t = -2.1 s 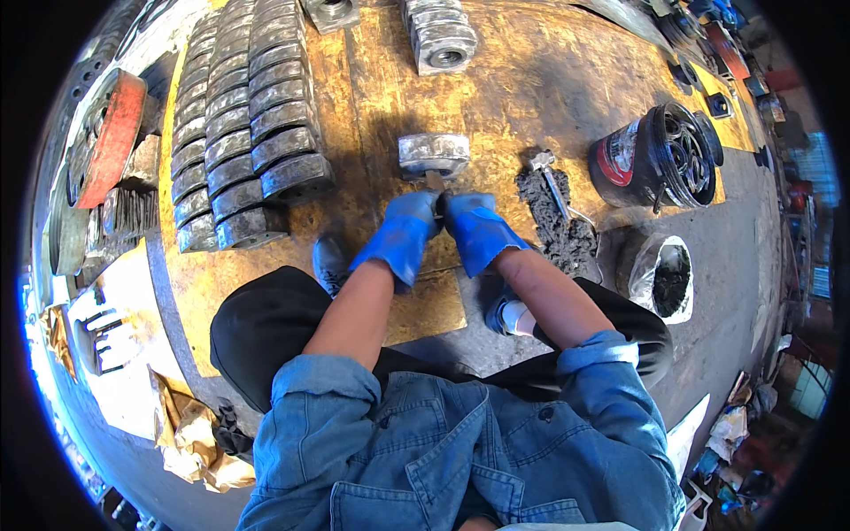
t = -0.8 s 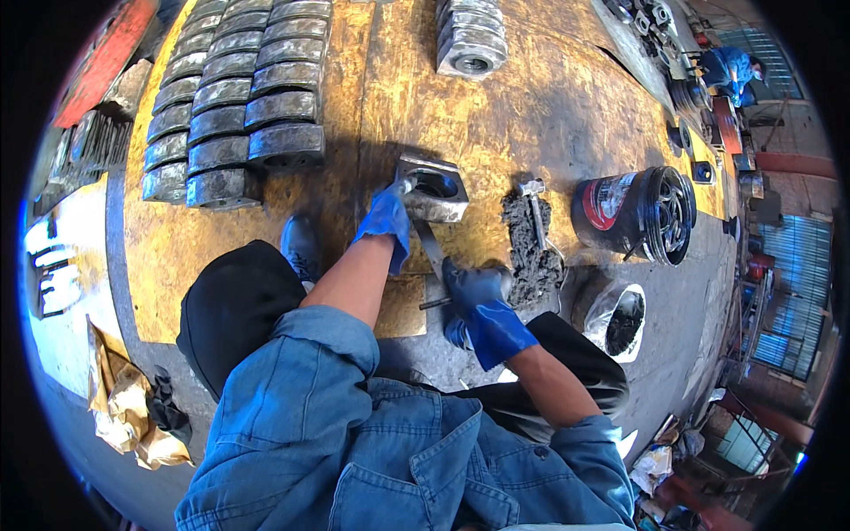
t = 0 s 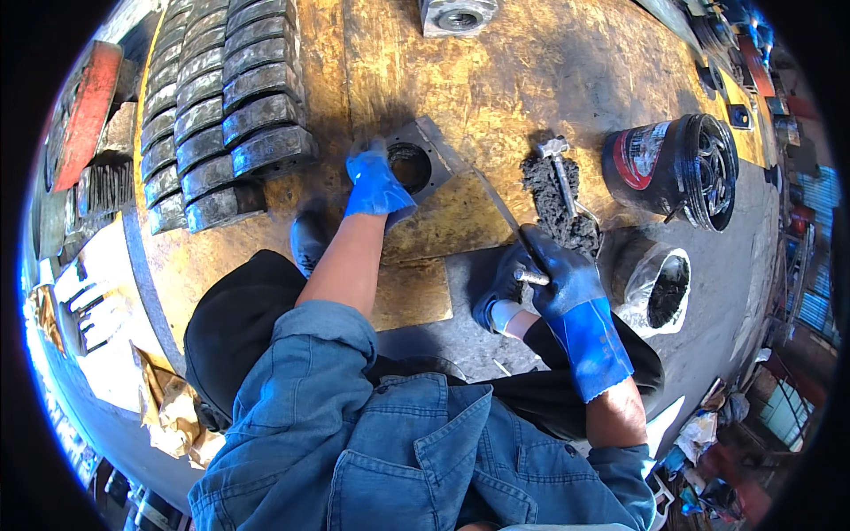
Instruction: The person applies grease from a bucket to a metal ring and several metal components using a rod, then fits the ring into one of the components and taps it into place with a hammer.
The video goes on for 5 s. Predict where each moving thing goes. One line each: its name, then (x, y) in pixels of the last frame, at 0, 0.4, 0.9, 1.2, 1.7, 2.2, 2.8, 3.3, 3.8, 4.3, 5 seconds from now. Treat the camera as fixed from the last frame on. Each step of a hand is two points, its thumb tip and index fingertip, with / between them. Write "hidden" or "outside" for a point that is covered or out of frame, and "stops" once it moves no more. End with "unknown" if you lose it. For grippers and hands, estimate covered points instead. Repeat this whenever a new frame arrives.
flat metal scraper with T-handle: (503, 212) (506, 213) (518, 224) (510, 225) (525, 225) (530, 224) (635, 178) (607, 195) (528, 169) (551, 209) (564, 212)
thin metal ring: hidden hidden hidden hidden (409, 156) (399, 159) (421, 61) (385, 25) (398, 42) (386, 54) (344, 100)
left hand: (374, 133)/(375, 133) (410, 149)/(411, 136) (437, 193)/(416, 173) (435, 184)/(413, 153) (408, 175)/(408, 175) (392, 171)/(390, 171) (395, 68)/(402, 61) (400, 50)/(452, 46) (396, 78)/(440, 82) (407, 79)/(426, 77) (397, 59)/(432, 57)
right hand: (538, 271)/(529, 229) (540, 280)/(531, 236) (534, 264)/(535, 254) (529, 274)/(525, 252) (539, 276)/(534, 238) (540, 258)/(534, 226) (619, 210)/(621, 231) (587, 267)/(560, 257) (521, 237)/(503, 230) (547, 275)/(503, 253) (575, 278)/(528, 246)

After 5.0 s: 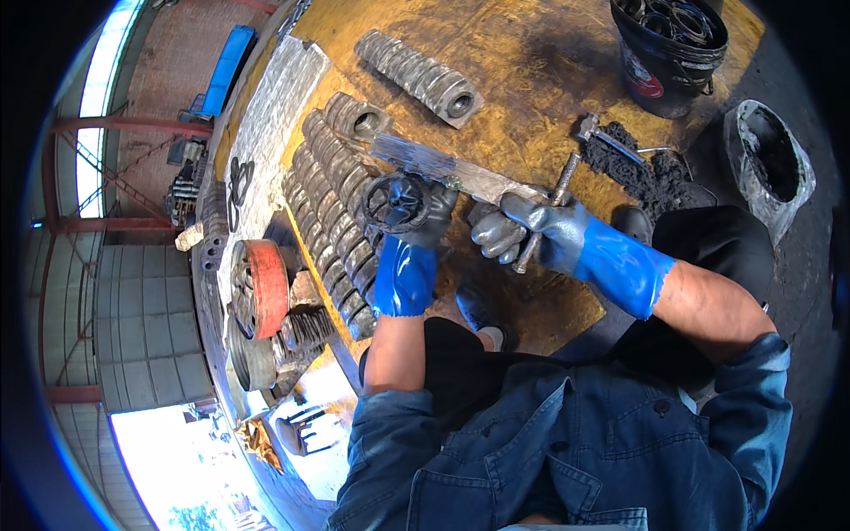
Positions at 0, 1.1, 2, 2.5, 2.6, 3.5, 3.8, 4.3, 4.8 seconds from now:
flat metal scraper with T-handle: (465, 177) (492, 187) (506, 195) (511, 169) (504, 169) (504, 158) (510, 160) (510, 166) (501, 175)
thin metal ring: (394, 203) (443, 196) (458, 205) (436, 174) (433, 170) (423, 159) stops
left hand: (401, 173)/(413, 160) (430, 197)/(428, 194) (435, 204)/(434, 199) (421, 180)/(415, 173) (419, 181)/(410, 172) (411, 179)/(404, 166) (408, 182)/(400, 166) (403, 181)/(402, 168) (395, 193)/(388, 177)
right hand: (503, 198)/(482, 204) (563, 207)/(524, 180) (576, 212)/(534, 187) (571, 193)/(536, 175) (547, 188)/(533, 186) (548, 171)/(537, 170) (552, 161)/(544, 166) (556, 150)/(545, 167) (563, 158)/(542, 162)

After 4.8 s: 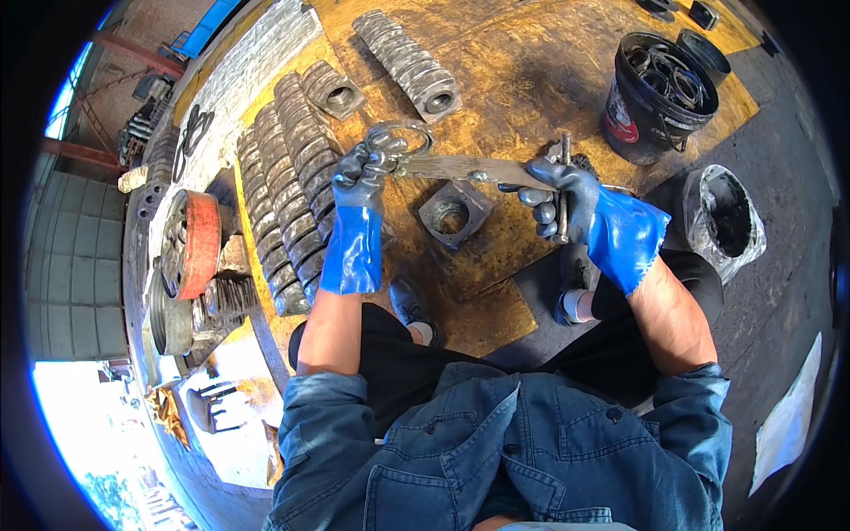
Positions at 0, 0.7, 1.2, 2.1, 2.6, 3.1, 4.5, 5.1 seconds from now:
flat metal scraper with T-handle: (478, 171) (476, 174) (480, 172) (493, 152) (489, 151) (494, 143) (495, 147) (579, 71)
thin metal ring: (405, 141) (398, 131) (394, 130) (393, 139) (404, 145) (409, 149) (430, 144) (443, 159)
left hand: (371, 163)/(367, 146) (383, 147)/(389, 136) (368, 149)/(376, 135) (380, 154)/(382, 147) (388, 154)/(392, 149) (389, 157)/(391, 151) (416, 166)/(411, 152) (427, 177)/(427, 165)
right hand: (542, 170)/(520, 169) (539, 180)/(515, 177) (539, 168)/(522, 181) (547, 157)/(521, 166) (542, 157)/(528, 166) (551, 153)/(525, 160) (545, 167)/(514, 169) (622, 99)/(586, 91)

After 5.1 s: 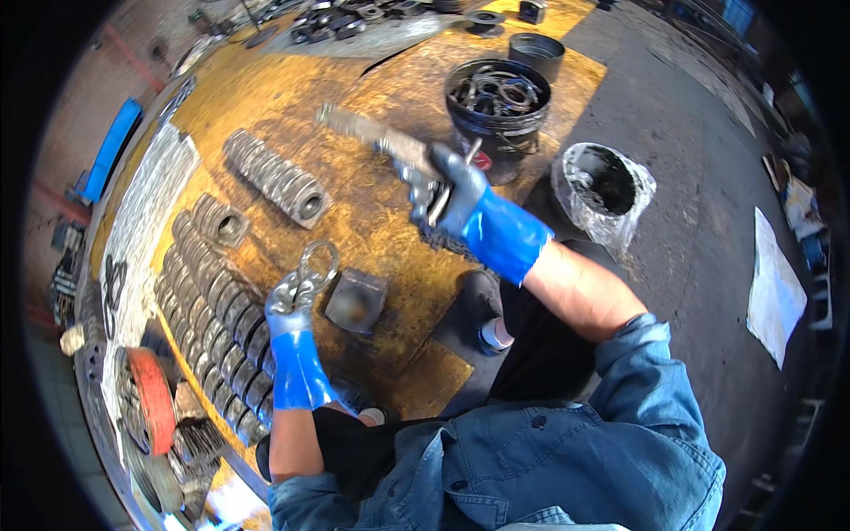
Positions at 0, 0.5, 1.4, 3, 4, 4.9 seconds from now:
flat metal scraper with T-handle: (392, 142) (604, 179) (604, 239) (442, 82) (303, 236) (332, 232)
thin metal ring: (317, 263) (311, 267) (314, 273) (258, 258) (285, 264) (264, 265)
left hand: (310, 283)/(307, 273) (297, 287)/(295, 277) (302, 289)/(302, 281) (266, 274)/(267, 261) (284, 275)/(284, 265) (258, 286)/(249, 277)
right hand: (438, 146)/(403, 157) (623, 175)/(606, 174) (609, 262)/(608, 250) (514, 107)/(494, 114) (372, 242)/(353, 244) (382, 219)/(366, 245)

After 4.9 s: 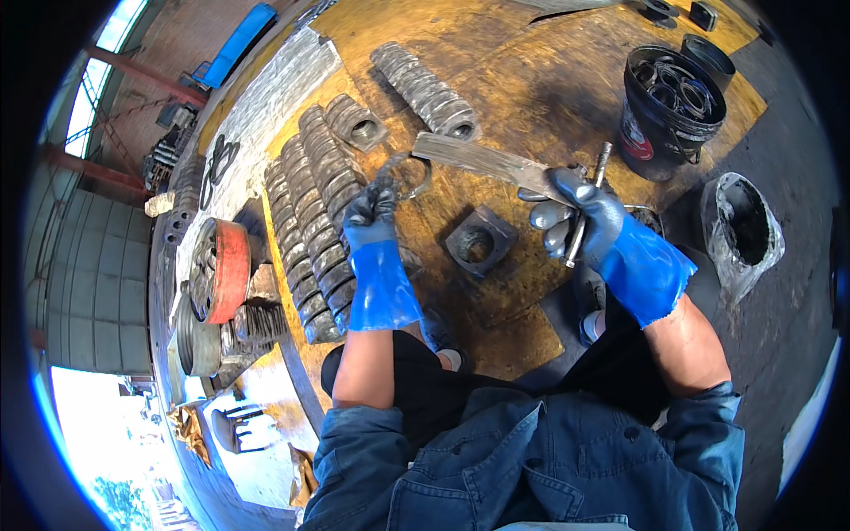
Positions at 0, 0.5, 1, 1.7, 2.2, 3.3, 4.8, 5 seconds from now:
flat metal scraper with T-handle: (498, 165) (499, 188) (490, 186) (495, 200) (491, 196) (475, 219) (468, 190) (473, 188)
thin metal ring: (404, 177) (428, 177) (447, 152) (441, 182) (420, 166) (430, 214) (394, 161) (398, 156)
left hand: (390, 196)/(383, 184) (415, 197)/(411, 191) (400, 201)/(397, 188) (430, 152)/(413, 150) (428, 147)/(404, 148) (417, 216)/(416, 216) (388, 183)/(385, 172) (389, 182)/(387, 170)
right hand: (557, 170)/(529, 190) (539, 195)/(520, 207) (523, 209)/(521, 220) (522, 216)/(519, 225) (538, 236)/(515, 208) (540, 245)/(499, 219) (505, 215)/(492, 215) (518, 210)/(498, 214)

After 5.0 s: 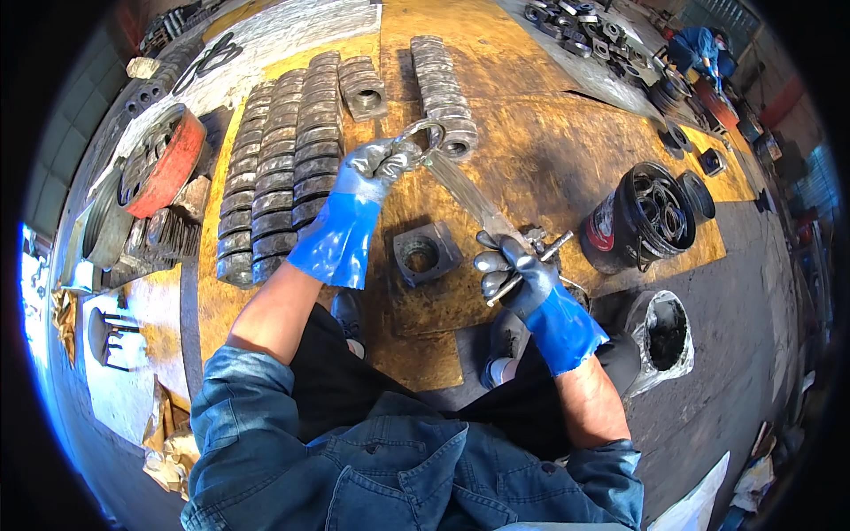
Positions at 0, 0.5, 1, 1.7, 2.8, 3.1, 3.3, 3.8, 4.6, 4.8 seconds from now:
flat metal scraper with T-handle: (478, 206) (478, 209) (473, 214) (492, 217) (480, 230) (480, 214) (484, 208) (484, 207) (497, 200) (478, 198)
thin metal ring: (420, 141) (417, 145) (404, 134) (406, 153) (396, 173) (398, 148) (400, 148) (414, 170) (433, 184) (421, 190)
left hand: (398, 159)/(402, 147) (395, 155)/(396, 145) (391, 149)/(392, 136) (387, 163)/(391, 155) (382, 171)/(384, 171) (385, 150)/(388, 150) (388, 149)/(390, 149) (399, 171)/(403, 168) (411, 192)/(413, 178) (407, 190)/(409, 179)
right hand: (512, 244)/(484, 239) (515, 234)/(489, 235) (514, 234)/(483, 244) (514, 238)/(502, 252) (504, 274)/(490, 235) (520, 237)/(489, 239) (525, 239)/(495, 235) (528, 238)/(496, 234) (533, 235)/(510, 227) (530, 235)/(498, 231)

